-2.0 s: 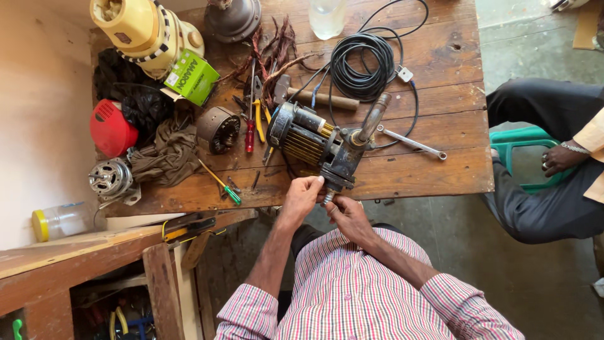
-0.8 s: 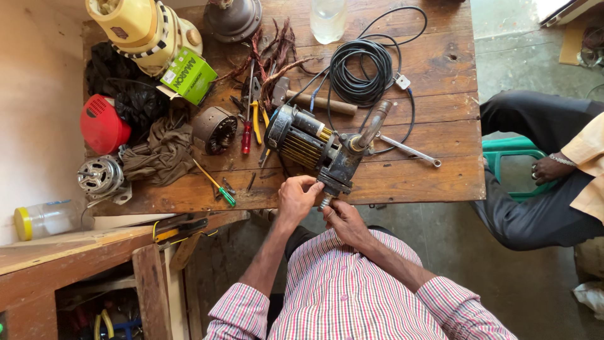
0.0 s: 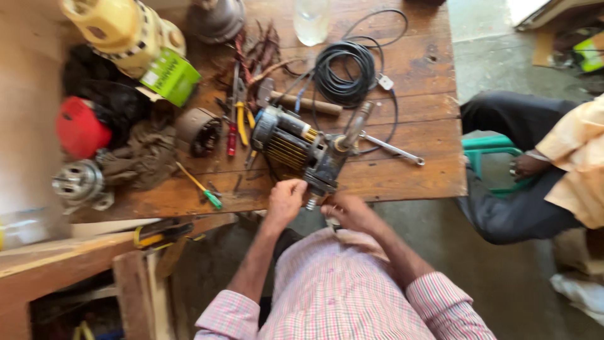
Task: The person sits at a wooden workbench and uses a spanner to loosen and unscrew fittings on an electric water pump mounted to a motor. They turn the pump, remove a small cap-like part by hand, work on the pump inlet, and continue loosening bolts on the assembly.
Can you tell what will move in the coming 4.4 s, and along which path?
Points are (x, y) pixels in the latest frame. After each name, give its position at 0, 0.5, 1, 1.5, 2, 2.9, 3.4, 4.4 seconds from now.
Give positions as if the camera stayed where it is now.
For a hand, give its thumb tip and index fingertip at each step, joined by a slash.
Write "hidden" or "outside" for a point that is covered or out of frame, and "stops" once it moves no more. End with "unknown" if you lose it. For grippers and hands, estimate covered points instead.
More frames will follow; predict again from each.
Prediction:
silver ring spanner: (392, 148) (395, 152) (425, 193) (379, 215) (389, 208) (361, 209) (384, 209) (384, 205)
left hand: (306, 182)/(305, 190) (305, 189)/(301, 183) (307, 221)/(306, 216) (341, 195)/(334, 161) (347, 191)/(337, 159) (343, 190)/(332, 161) (338, 195)/(328, 160) (342, 191)/(330, 161)
right hand: (325, 205)/(323, 202) (394, 146)/(397, 146) (422, 174)/(429, 170) (352, 206)/(359, 200) (362, 201)/(364, 197) (344, 194)/(342, 190) (355, 208)/(356, 203) (359, 202)/(360, 202)

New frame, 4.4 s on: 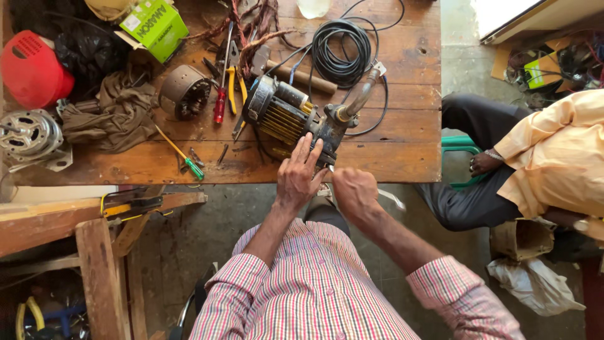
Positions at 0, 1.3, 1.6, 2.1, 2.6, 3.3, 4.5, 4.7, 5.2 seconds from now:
silver ring spanner: (366, 187) (345, 136) (328, 124) (273, 135) (277, 141) (280, 134) (285, 153) (347, 176) (323, 141)
left hand: (328, 171)/(319, 139) (314, 174)/(321, 166) (314, 165)/(317, 156) (315, 149)/(314, 148) (309, 152)/(308, 156) (309, 154)/(303, 151) (305, 156)/(303, 150) (306, 165)/(303, 158) (261, 266)/(263, 262)
right hand: (342, 184)/(343, 184) (329, 154)/(353, 131) (311, 134)/(314, 128) (271, 145)/(265, 136) (275, 152)/(277, 143) (271, 138)/(275, 133) (285, 161)/(283, 152) (341, 175)/(334, 169) (318, 143)/(321, 142)

